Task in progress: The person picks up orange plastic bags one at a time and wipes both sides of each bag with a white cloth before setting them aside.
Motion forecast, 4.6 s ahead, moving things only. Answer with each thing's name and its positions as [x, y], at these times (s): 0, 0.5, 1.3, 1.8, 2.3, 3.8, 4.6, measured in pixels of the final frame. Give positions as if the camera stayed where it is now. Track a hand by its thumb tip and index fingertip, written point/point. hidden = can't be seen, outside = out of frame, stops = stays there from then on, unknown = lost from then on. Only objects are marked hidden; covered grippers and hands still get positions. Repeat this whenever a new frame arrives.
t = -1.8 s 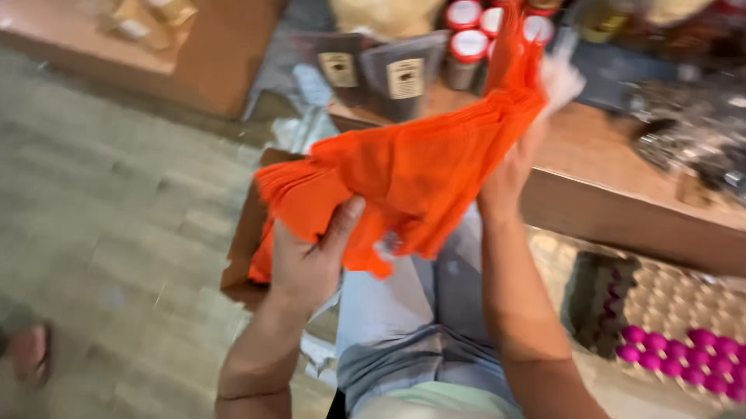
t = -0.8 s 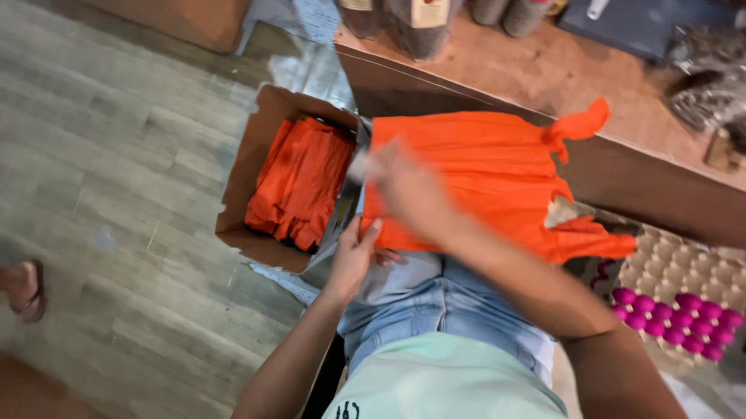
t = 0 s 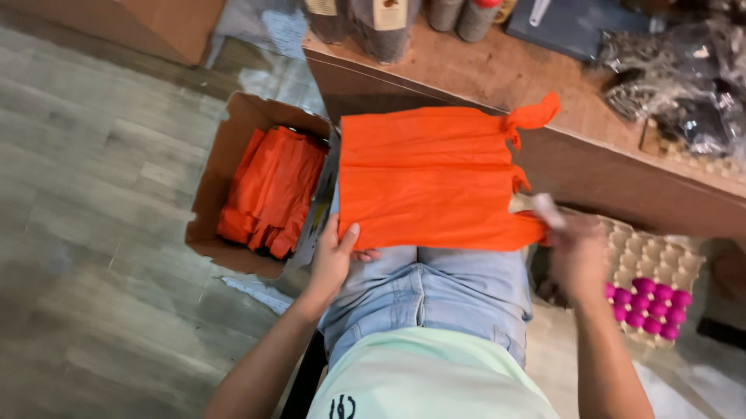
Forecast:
white cloth: [545, 211] [351, 170] [570, 123] [378, 140] [441, 94] [490, 162] [486, 171]
left hand: [356, 224]/[359, 218] [366, 201]/[357, 171] [382, 179]/[371, 160] [371, 159]/[370, 141] [394, 144]/[383, 115] stops
right hand: [562, 234]/[555, 230] [378, 180]/[368, 169] [567, 144]/[576, 129] [390, 151]/[383, 139] [463, 120]/[454, 103] [500, 179]/[491, 170] [510, 197]/[489, 165]

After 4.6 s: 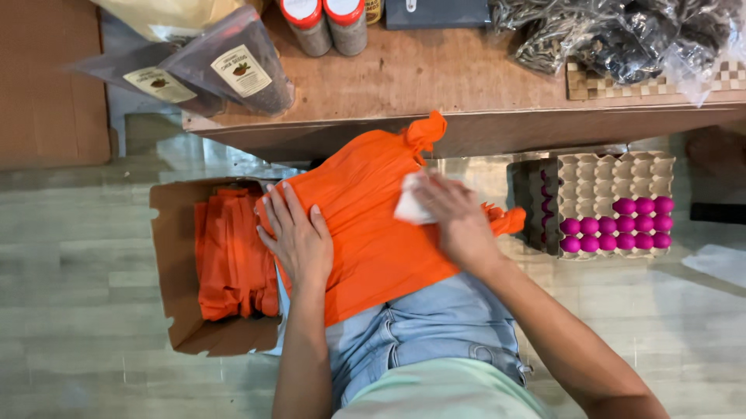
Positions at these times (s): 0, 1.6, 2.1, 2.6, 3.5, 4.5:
stack of orange plastic bags: [371, 227] [324, 311] [362, 239] [357, 244] [382, 206] [365, 224]
white cloth: [414, 199] [458, 369] [297, 263] [447, 227] [277, 197] [440, 127]
left hand: [315, 212]/[286, 187] [428, 414]/[421, 383] [310, 289]/[285, 260] [317, 285]/[289, 257] [265, 190]/[259, 182] [265, 218]/[227, 201]
right hand: [447, 217]/[414, 193] outside [305, 296]/[289, 268] [455, 246]/[435, 226] [294, 218]/[272, 207] [453, 138]/[440, 134]

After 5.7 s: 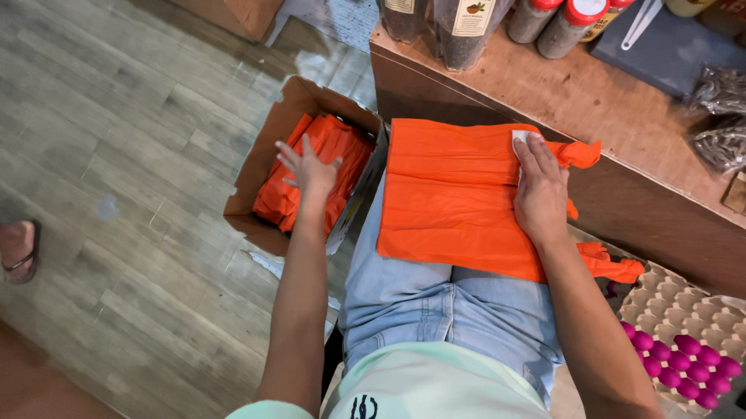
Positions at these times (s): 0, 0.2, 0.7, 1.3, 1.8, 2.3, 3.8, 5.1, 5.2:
stack of orange plastic bags: [472, 198] [469, 195] [481, 198] [485, 198] [521, 212] [498, 206] [495, 205] [478, 201] [479, 197]
white cloth: [522, 142] [524, 141] [544, 207] [597, 295] [620, 292] [614, 194] [436, 137] [484, 175] [530, 173]
left hand: [342, 160]/[306, 137] [405, 164]/[400, 129] [442, 183]/[435, 145] [424, 260]/[444, 226] [422, 220]/[461, 212] [439, 160]/[450, 143] [403, 148]/[404, 136] [407, 204]/[408, 167] [404, 201]/[406, 161]
right hand: [525, 167]/[516, 144] [525, 166]/[517, 143] [539, 246]/[530, 212] [615, 283]/[604, 273] [635, 260]/[642, 238] [663, 170]/[619, 181] [444, 164]/[422, 143] [505, 219]/[484, 180] [545, 223]/[529, 174]

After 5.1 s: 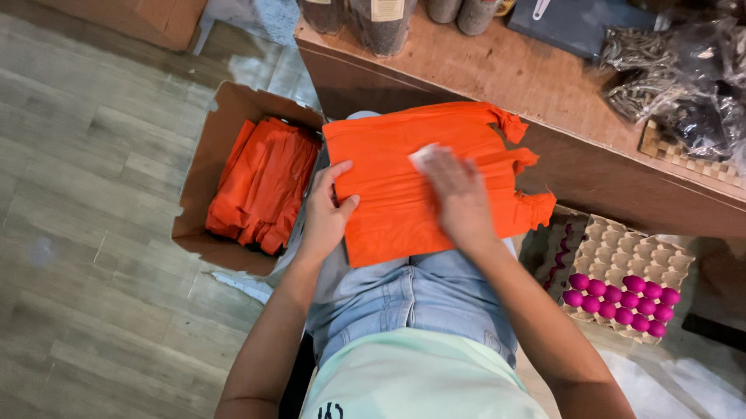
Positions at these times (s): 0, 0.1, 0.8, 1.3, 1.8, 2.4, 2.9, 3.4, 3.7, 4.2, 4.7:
stack of orange plastic bags: [422, 184] [422, 180] [423, 166] [422, 162] [423, 162] [421, 161] [428, 162] [429, 161] [427, 162] [436, 151] [434, 151]
white cloth: [424, 157] [467, 149] [347, 180] [499, 169] [386, 141] [335, 151] [359, 116] [455, 100] [481, 107] [362, 119] [380, 199]
left hand: [354, 197]/[348, 160] [350, 194]/[345, 155] [344, 175]/[338, 132] [361, 167]/[343, 124] [351, 175]/[325, 131] [348, 173]/[309, 129] [363, 149]/[359, 117] [384, 139]/[372, 107] [384, 140]/[372, 108] [335, 82]/[347, 73] [386, 121]/[381, 98]
right hand: [451, 197]/[425, 163] [489, 195]/[466, 150] [366, 209]/[347, 182] [519, 195]/[498, 170] [396, 175]/[382, 151] [352, 165]/[336, 160] [368, 135]/[362, 127] [478, 116]/[462, 105] [493, 128]/[483, 113] [379, 132]/[375, 131] [397, 211]/[391, 207]

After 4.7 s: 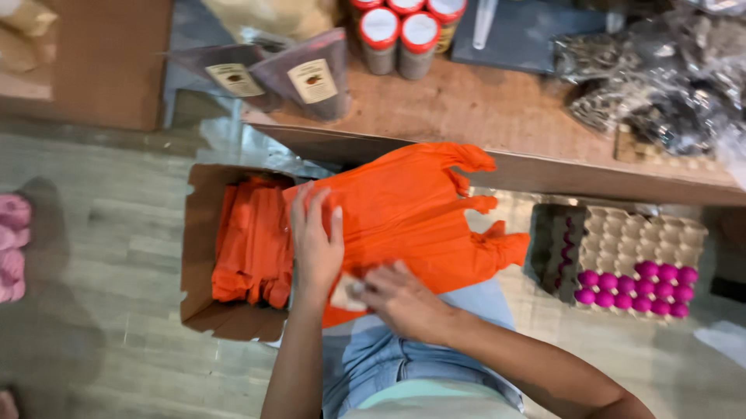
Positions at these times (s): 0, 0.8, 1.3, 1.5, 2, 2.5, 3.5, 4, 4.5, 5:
stack of orange plastic bags: [394, 227] [389, 235] [394, 237] [388, 234] [393, 237] [387, 237] [388, 236] [382, 236] [376, 242] [382, 232]
white cloth: [349, 293] [446, 254] [478, 181] [376, 188] [461, 163] [370, 195] [348, 181] [365, 250] [292, 268] [347, 286]
left hand: [340, 210]/[330, 187] [367, 230]/[352, 200] [368, 229]/[352, 200] [368, 231]/[352, 200] [365, 231]/[351, 201] [373, 220]/[373, 192] [333, 223]/[354, 176] [352, 288]/[370, 247] [296, 292]/[292, 277] [326, 272]/[336, 247]
right hand: [367, 302]/[361, 298] [469, 263]/[462, 264] [497, 209]/[498, 191] [381, 217]/[377, 209] [465, 181]/[460, 170] [392, 193]/[386, 187] [405, 196]/[400, 173] [405, 196]/[398, 171] [358, 265]/[344, 240] [349, 289]/[347, 285]

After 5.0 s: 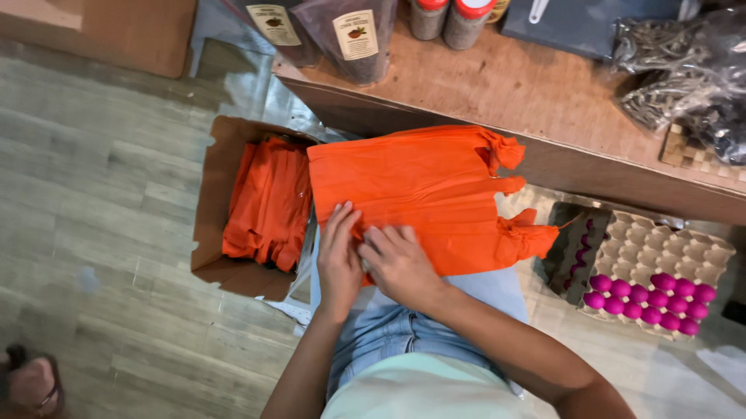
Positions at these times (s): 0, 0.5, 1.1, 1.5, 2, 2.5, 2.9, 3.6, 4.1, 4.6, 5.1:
white cloth: [366, 254] [516, 257] [390, 210] [404, 138] [478, 134] [411, 180] [425, 180] [322, 200] [371, 206] [545, 229] [375, 164]
left hand: [346, 237]/[361, 212] [360, 234]/[364, 215] [360, 208]/[351, 175] [352, 200]/[336, 168] [355, 203]/[340, 171] [371, 208]/[353, 174] [427, 210]/[417, 166] [319, 233]/[319, 198] [361, 231]/[345, 190] [364, 230]/[340, 194] [337, 167]/[304, 148]
right hand: [367, 257]/[366, 253] [522, 256]/[521, 248] [397, 198]/[385, 182] [406, 170]/[391, 167] [485, 164]/[469, 145] [420, 217]/[401, 185] [445, 215]/[437, 164] [429, 185]/[430, 158] [386, 222]/[373, 216] [548, 246]/[551, 231] [388, 173]/[377, 164]

